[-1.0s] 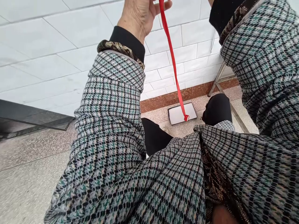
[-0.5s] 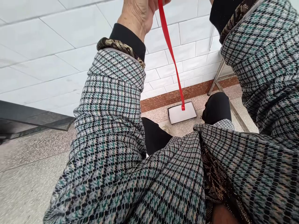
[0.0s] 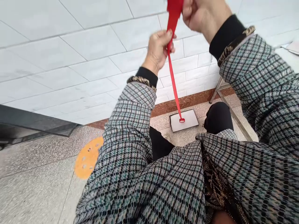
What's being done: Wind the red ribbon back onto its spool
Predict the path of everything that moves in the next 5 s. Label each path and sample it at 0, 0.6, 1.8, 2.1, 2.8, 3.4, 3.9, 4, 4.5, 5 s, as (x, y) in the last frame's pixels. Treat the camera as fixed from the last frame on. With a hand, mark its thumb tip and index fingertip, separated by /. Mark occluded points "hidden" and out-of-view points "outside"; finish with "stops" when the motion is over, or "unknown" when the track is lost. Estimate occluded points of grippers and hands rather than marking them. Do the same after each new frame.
red ribbon with spool: (175, 6) (179, 66) (179, 86) (184, 85) (183, 96) (184, 89) (186, 92) (186, 93) (181, 94) (187, 88)
left hand: (171, 33)/(172, 40) (178, 76)/(180, 83) (181, 91)/(177, 83) (182, 94)/(181, 97) (186, 103)/(182, 91) (185, 95)/(184, 99) (187, 99)/(184, 98) (187, 99)/(182, 93) (185, 99)/(182, 98) (187, 96)/(188, 104)
right hand: outside (179, 59)/(181, 58) (176, 78)/(181, 87) (183, 80)/(187, 86) (184, 90)/(186, 91) (180, 86)/(187, 90) (185, 86)/(188, 87) (184, 87)/(187, 88) (180, 86)/(183, 92) (186, 82)/(191, 87)

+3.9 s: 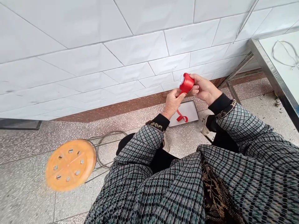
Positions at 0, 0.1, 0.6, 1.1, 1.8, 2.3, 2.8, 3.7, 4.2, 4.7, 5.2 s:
red ribbon with spool: (187, 83) (186, 84) (181, 88) (190, 79) (185, 89) (181, 85) (191, 78) (184, 88) (179, 86) (189, 83) (185, 93)
left hand: (187, 92)/(183, 90) (187, 93)/(180, 83) (186, 96)/(181, 90) (189, 92)/(188, 100) (187, 100)/(182, 80) (185, 93)/(180, 81) (187, 91)/(184, 95) (189, 101)/(185, 84) (186, 95)/(181, 93) (190, 94)/(187, 99) (188, 105)/(184, 82)
right hand: (186, 75)/(190, 77) (185, 76)/(189, 78) (180, 77)/(183, 84) (188, 70)/(195, 78) (184, 80)/(187, 83) (181, 76)/(186, 85) (190, 70)/(196, 75) (184, 83)/(187, 83) (178, 80)/(184, 87) (189, 74)/(193, 78) (183, 85)/(187, 87)

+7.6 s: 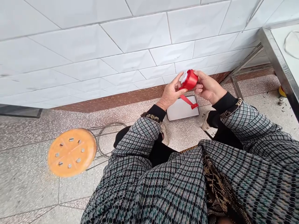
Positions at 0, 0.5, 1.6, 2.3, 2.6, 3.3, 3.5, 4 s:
red ribbon with spool: (189, 80) (186, 85) (189, 79) (184, 81) (190, 79) (187, 84) (187, 82) (193, 73)
left hand: (187, 91)/(184, 74) (190, 97)/(186, 78) (189, 90)/(184, 73) (190, 89)/(186, 85) (190, 89)/(185, 91) (188, 97)/(186, 73) (188, 93)/(185, 74) (189, 87)/(184, 90)
right hand: (190, 70)/(192, 76) (183, 73)/(189, 80) (188, 70)/(192, 73) (181, 72)/(188, 81) (189, 67)/(193, 73) (185, 75)/(189, 79) (186, 69)/(188, 78) (191, 62)/(197, 72)

